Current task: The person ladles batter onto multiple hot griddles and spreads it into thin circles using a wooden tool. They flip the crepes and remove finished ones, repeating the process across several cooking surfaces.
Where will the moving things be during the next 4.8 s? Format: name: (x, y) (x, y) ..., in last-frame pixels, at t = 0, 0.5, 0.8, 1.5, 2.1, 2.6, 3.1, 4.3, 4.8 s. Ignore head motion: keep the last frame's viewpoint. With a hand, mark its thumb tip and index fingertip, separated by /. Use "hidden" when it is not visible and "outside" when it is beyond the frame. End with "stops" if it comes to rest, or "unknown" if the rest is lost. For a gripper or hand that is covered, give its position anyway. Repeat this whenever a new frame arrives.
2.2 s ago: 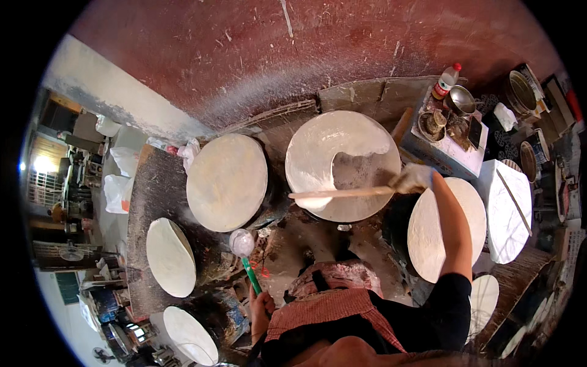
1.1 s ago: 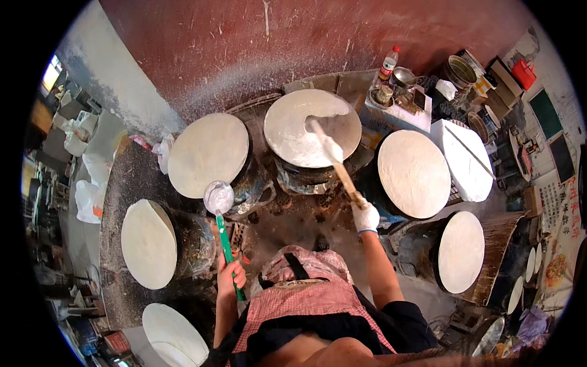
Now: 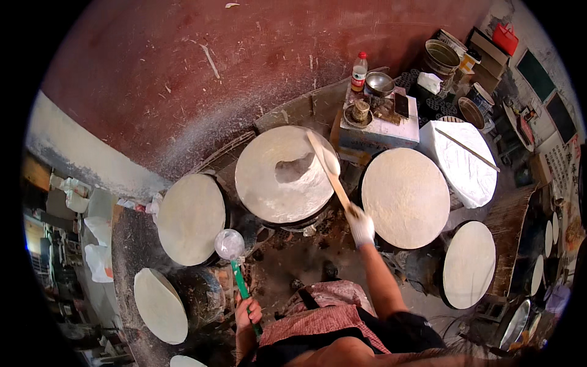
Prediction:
green-handled metal ladle: (238, 274) (235, 279) (230, 283) (233, 245) (247, 237) (257, 263) (259, 228) (260, 145) (295, 152)
long wooden spreader: (332, 175) (316, 174) (288, 193) (333, 194) (301, 215) (333, 209) (359, 178) (334, 166) (346, 172)
left hand: (243, 297)/(247, 300) (240, 298)/(244, 304) (238, 303)/(238, 290) (240, 257)/(238, 265) (253, 252)/(256, 242) (255, 278)/(263, 268) (260, 237)/(264, 231) (259, 156)/(265, 151) (297, 161)/(294, 161)
right hand: (349, 214)/(352, 207) (335, 202)/(337, 197) (312, 228)/(313, 221) (348, 214)/(347, 204) (332, 250)/(334, 240) (352, 239)/(354, 225) (378, 222)/(383, 209) (348, 206)/(350, 196) (356, 218)/(360, 208)

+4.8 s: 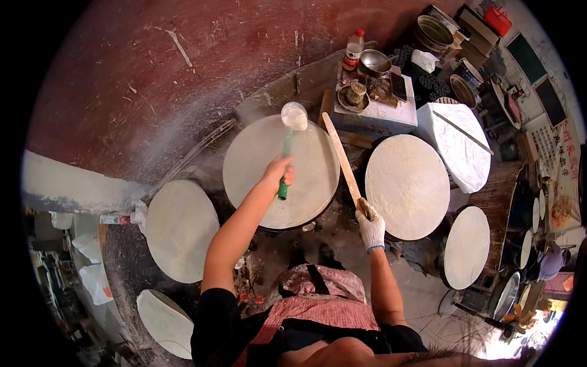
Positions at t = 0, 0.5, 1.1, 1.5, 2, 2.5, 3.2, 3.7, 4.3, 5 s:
green-handled metal ladle: (288, 147) (288, 144) (249, 141) (271, 139) (253, 134) (246, 242) outside outside outside outside
long wooden spreader: (345, 163) (339, 165) (342, 166) (330, 158) (338, 151) (315, 147) (203, 277) (150, 271) (131, 289) (111, 301)
thin round crepe: (166, 323) (166, 323) (166, 323) (166, 323) (166, 323) (166, 323) (166, 323) (166, 323) (172, 322) (173, 338)
left hand: (292, 157)/(288, 157) (295, 151)/(291, 150) (245, 156)/(255, 149) (275, 144)/(273, 144) (253, 147)/(260, 139) (252, 256)/(257, 245) outside outside outside outside
right hand: (358, 212)/(361, 201) (354, 210)/(356, 199) (358, 213)/(361, 202) (348, 207)/(351, 196) (353, 203)/(357, 192) (346, 192)/(348, 179) (253, 284)/(252, 279) (190, 282)/(192, 278) (163, 292)/(163, 285) (161, 310)/(162, 305)

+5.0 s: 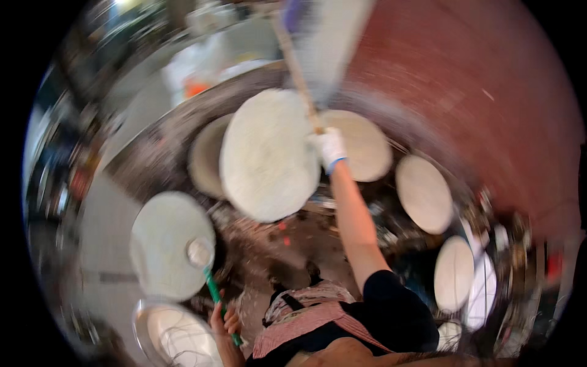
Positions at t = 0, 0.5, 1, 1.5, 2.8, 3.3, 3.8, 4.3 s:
green-handled metal ladle: (212, 286) (317, 240) (390, 247) (388, 264) (213, 357) hidden outside (165, 363)
long wooden spreader: (298, 78) (504, 222) (508, 261) (482, 263) (213, 331) (123, 354) (174, 349) (199, 313)
thin round crepe: (271, 156) (462, 251) (517, 275) (489, 292) hidden hidden hidden hidden
left hand: (215, 303)/(222, 291) (318, 261)/(325, 256) (380, 261)/(384, 257) (382, 276)/(389, 270) (218, 357)/(221, 357) unknown
right hand: (310, 139)/(312, 139) (477, 265)/(476, 263) (509, 286)/(508, 287) (467, 291)/(469, 293) (230, 321)/(230, 311) (159, 341)/(151, 334) (201, 335)/(195, 330) (248, 312)/(247, 301)

